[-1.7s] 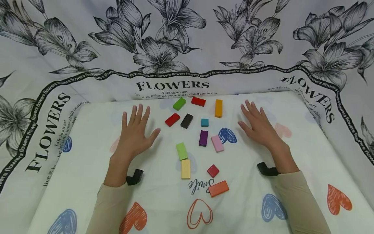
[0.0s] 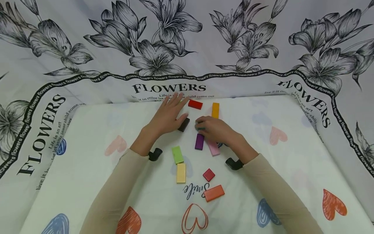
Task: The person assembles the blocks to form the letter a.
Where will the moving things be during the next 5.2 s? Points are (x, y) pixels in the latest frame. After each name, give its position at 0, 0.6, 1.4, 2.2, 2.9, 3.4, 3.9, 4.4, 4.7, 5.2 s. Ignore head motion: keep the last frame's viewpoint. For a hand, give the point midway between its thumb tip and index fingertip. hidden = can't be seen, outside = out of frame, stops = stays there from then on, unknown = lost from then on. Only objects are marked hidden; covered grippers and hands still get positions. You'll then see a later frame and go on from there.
small teal square block: (203, 127) (205, 128) (209, 131) (214, 132) (215, 130) (212, 125) stops
left hand: (184, 106) (191, 105) (206, 108) (215, 112) (210, 114) stops
right hand: (193, 131) (199, 131) (205, 134) (209, 134) (211, 131) (208, 126) (210, 126) stops

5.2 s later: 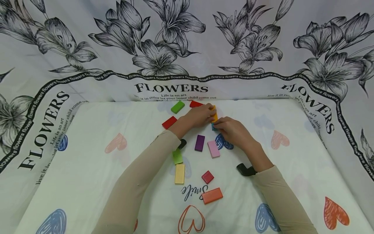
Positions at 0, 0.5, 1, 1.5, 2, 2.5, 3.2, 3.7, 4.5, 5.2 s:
red rectangular block: (196, 104) (196, 104) (196, 104) (196, 104) (200, 106) (201, 107) (205, 107) (206, 108) (206, 107) (202, 108)
left hand: (212, 118) (212, 116) (205, 112) (198, 110) (197, 107) (198, 107) (202, 108) (203, 108) (204, 107) (179, 104)
right hand: (212, 130) (212, 129) (211, 124) stops

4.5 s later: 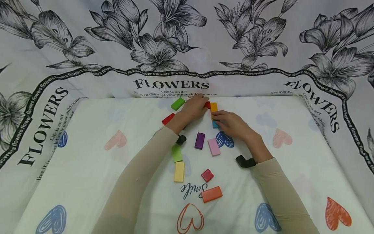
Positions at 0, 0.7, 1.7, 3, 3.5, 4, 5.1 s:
green block: (178, 103) (182, 102) (183, 103) (190, 105) stops
left hand: (204, 104) (179, 101) (177, 104) (186, 106) (187, 106) (188, 104) (183, 117)

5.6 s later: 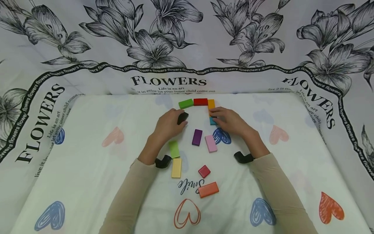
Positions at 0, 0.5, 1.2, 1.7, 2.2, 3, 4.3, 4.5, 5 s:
dark brown block: (182, 118) (183, 119) (185, 119) (185, 123) (192, 122) (218, 135) (217, 134) stops
left hand: (181, 118) (182, 120) (183, 120) (183, 124) (190, 124) (215, 137) (212, 139) stops

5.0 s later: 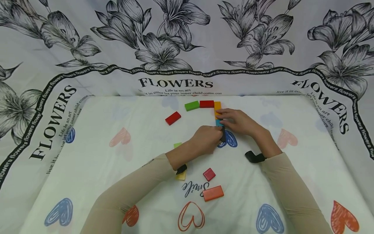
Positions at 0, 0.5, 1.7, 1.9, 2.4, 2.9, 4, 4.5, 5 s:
purple block: (202, 139) (202, 139) (202, 139) (202, 139) (201, 139) (200, 141) (196, 139) (196, 133) (200, 128)
left hand: (217, 140) (217, 141) (207, 136) (203, 136) (199, 139) (199, 142) (188, 140) (188, 134) (192, 129)

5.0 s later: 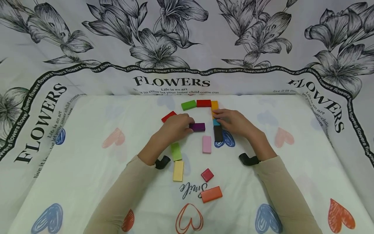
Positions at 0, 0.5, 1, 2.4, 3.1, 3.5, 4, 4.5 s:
purple block: (198, 127) (201, 125) (206, 124) stops
left hand: (189, 129) (193, 126) (198, 127) (198, 125) (194, 123) (187, 122) (169, 116) (161, 121)

